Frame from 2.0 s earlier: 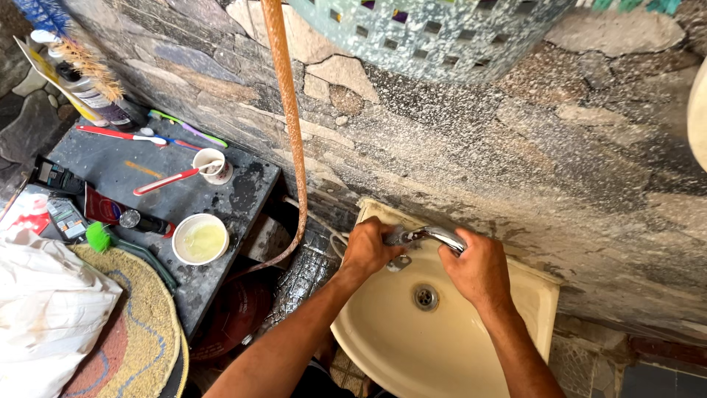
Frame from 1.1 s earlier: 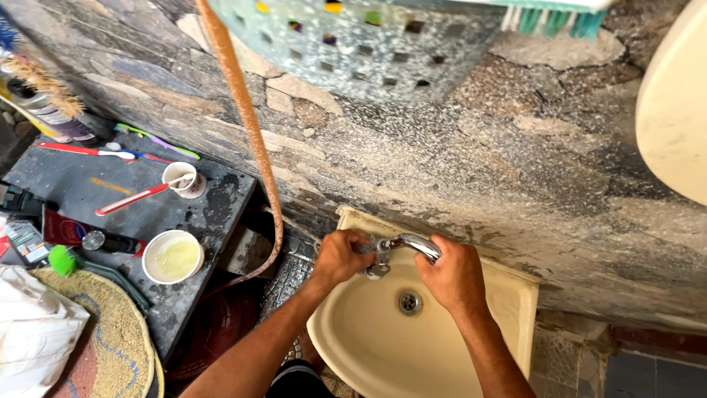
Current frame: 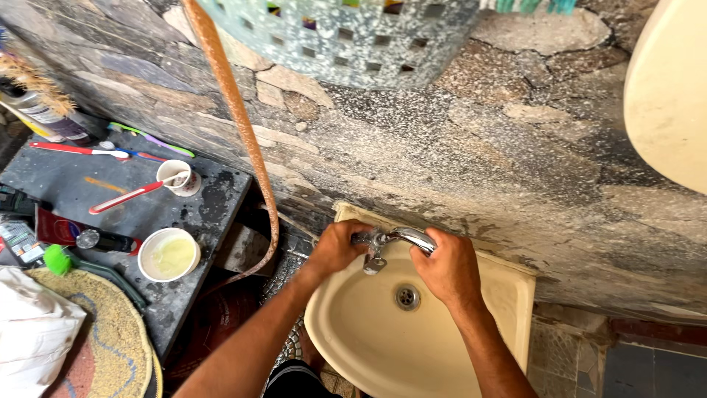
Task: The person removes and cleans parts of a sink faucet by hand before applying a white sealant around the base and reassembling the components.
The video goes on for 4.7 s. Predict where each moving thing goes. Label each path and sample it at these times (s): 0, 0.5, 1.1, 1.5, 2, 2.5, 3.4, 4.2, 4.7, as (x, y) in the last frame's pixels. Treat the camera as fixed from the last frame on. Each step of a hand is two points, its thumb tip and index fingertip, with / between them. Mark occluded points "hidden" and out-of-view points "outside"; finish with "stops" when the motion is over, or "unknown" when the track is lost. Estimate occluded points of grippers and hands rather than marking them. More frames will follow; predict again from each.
grey steel wool scrubber: (363, 238) (361, 236) (368, 238) (409, 239) (392, 239) (379, 236) hidden hidden (432, 250)
left hand: (370, 251)/(370, 230) (362, 236)/(359, 227) (372, 233)/(366, 226) (412, 249)/(416, 231) (394, 255)/(389, 240) (398, 247)/(380, 235) (445, 284)/(466, 262) (430, 290)/(479, 239) (395, 259)/(400, 235)
right hand: (415, 246)/(426, 249) (413, 246)/(423, 245) (413, 250)/(421, 249) (414, 248)/(420, 247) (415, 251)/(419, 244) (413, 248)/(422, 238) (452, 291)/(467, 236) (432, 268)/(447, 224) (422, 271)/(443, 228)

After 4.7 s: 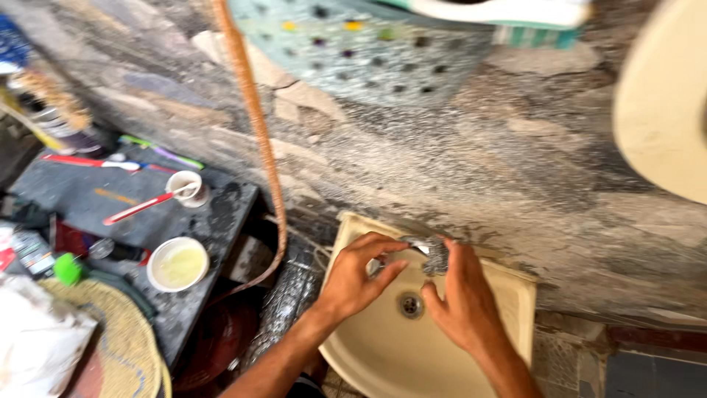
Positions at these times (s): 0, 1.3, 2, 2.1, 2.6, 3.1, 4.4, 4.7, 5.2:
grey steel wool scrubber: (435, 256) (430, 257) (440, 267) (444, 272) (448, 268) (439, 273) (374, 301) (357, 291) (352, 258)
left hand: (401, 266)/(405, 243) (371, 273)/(365, 254) (419, 260)/(423, 242) (418, 259)/(420, 241) (420, 257)/(420, 240) (416, 264)/(417, 242) (366, 269)/(367, 264) (352, 269)/(363, 264) (313, 264)/(312, 261)
right hand: (426, 277)/(445, 236) (416, 257)/(428, 243) (424, 253)/(438, 250) (426, 254)/(441, 255) (426, 260)/(437, 257) (421, 262)/(436, 258) (379, 304)/(376, 284) (365, 299)/(364, 280) (338, 289)/(346, 262)

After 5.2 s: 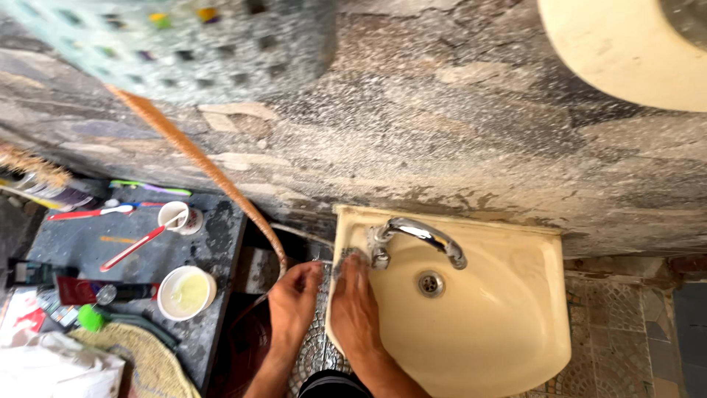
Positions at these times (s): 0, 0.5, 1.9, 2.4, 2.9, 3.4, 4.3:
grey steel wool scrubber: (353, 256) (358, 237) (358, 262) hidden hidden hidden hidden
left hand: (312, 269)/(313, 266) (326, 257)/(329, 250) (354, 286)/(356, 268) (354, 260)/(357, 249) (360, 257)/(359, 253) (371, 243)/(368, 238) (369, 247)/(369, 242)
right hand: (344, 291)/(347, 262) (351, 260)/(354, 246) (375, 304)/(369, 277) (502, 306)/(489, 296) (411, 251)/(412, 227) (418, 244)/(422, 224) (422, 236)/(430, 230)

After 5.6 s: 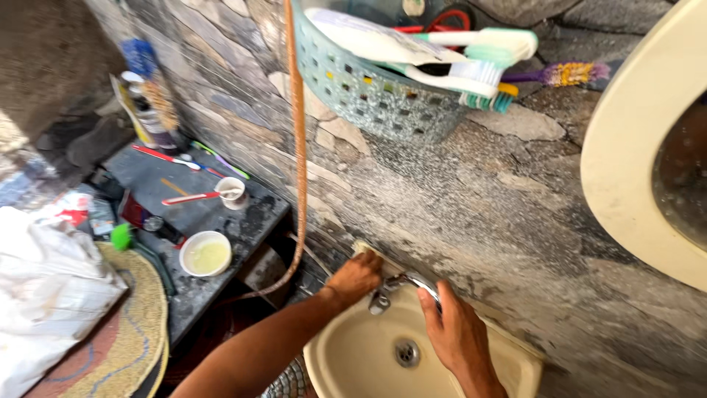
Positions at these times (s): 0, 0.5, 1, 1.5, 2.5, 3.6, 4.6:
left hand: (367, 277)/(371, 273) (366, 270)/(374, 266) (367, 265)/(370, 265) (378, 266)/(373, 266) (366, 264)/(367, 262) (356, 289)/(370, 282) (357, 290)/(364, 291)

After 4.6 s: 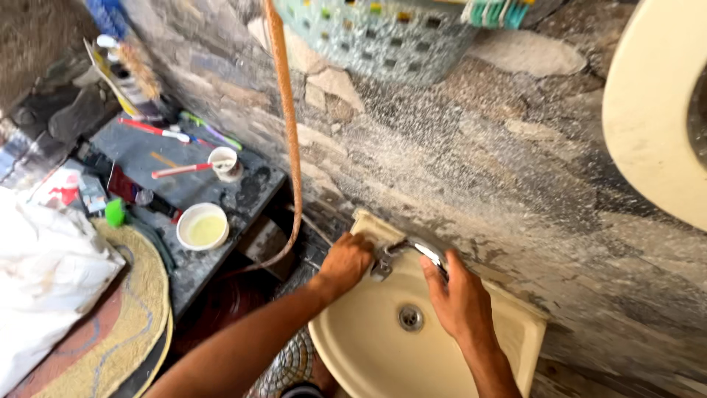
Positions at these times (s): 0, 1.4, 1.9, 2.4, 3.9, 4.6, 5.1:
left hand: (360, 260)/(367, 260) (369, 253)/(373, 250) (374, 243)/(373, 242) (368, 253)/(368, 251) (363, 247)/(371, 241) (367, 229)/(375, 227) (363, 237)/(366, 233)

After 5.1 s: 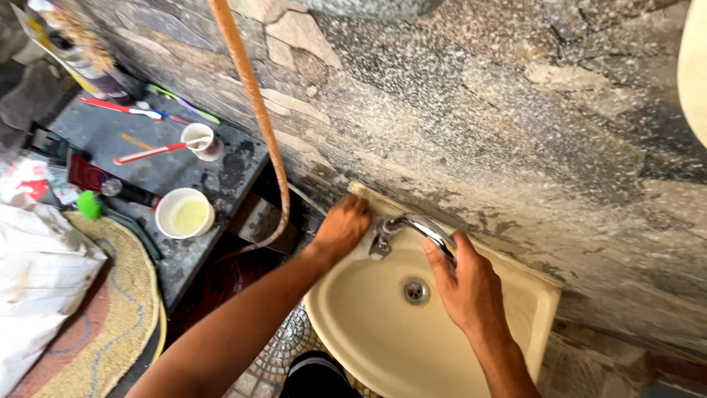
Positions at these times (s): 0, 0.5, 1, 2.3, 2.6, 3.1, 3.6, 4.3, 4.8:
grey steel wool scrubber: hidden hidden hidden (414, 290) (413, 274) (411, 250) (402, 232) (397, 238) (402, 239)
left hand: (358, 225)/(361, 221) (362, 215)/(365, 211) (368, 212)/(368, 207) (411, 302)/(395, 270) (395, 256)/(379, 237) (391, 251)/(381, 232) (392, 249)/(384, 235) stops
right hand: (426, 243)/(447, 250) (422, 243)/(442, 251) (421, 240)/(438, 245) (418, 295)/(422, 272) (398, 237)/(392, 223) (422, 245)/(420, 235) (418, 238)/(406, 228) (411, 238)/(400, 227) (417, 239)/(404, 227)

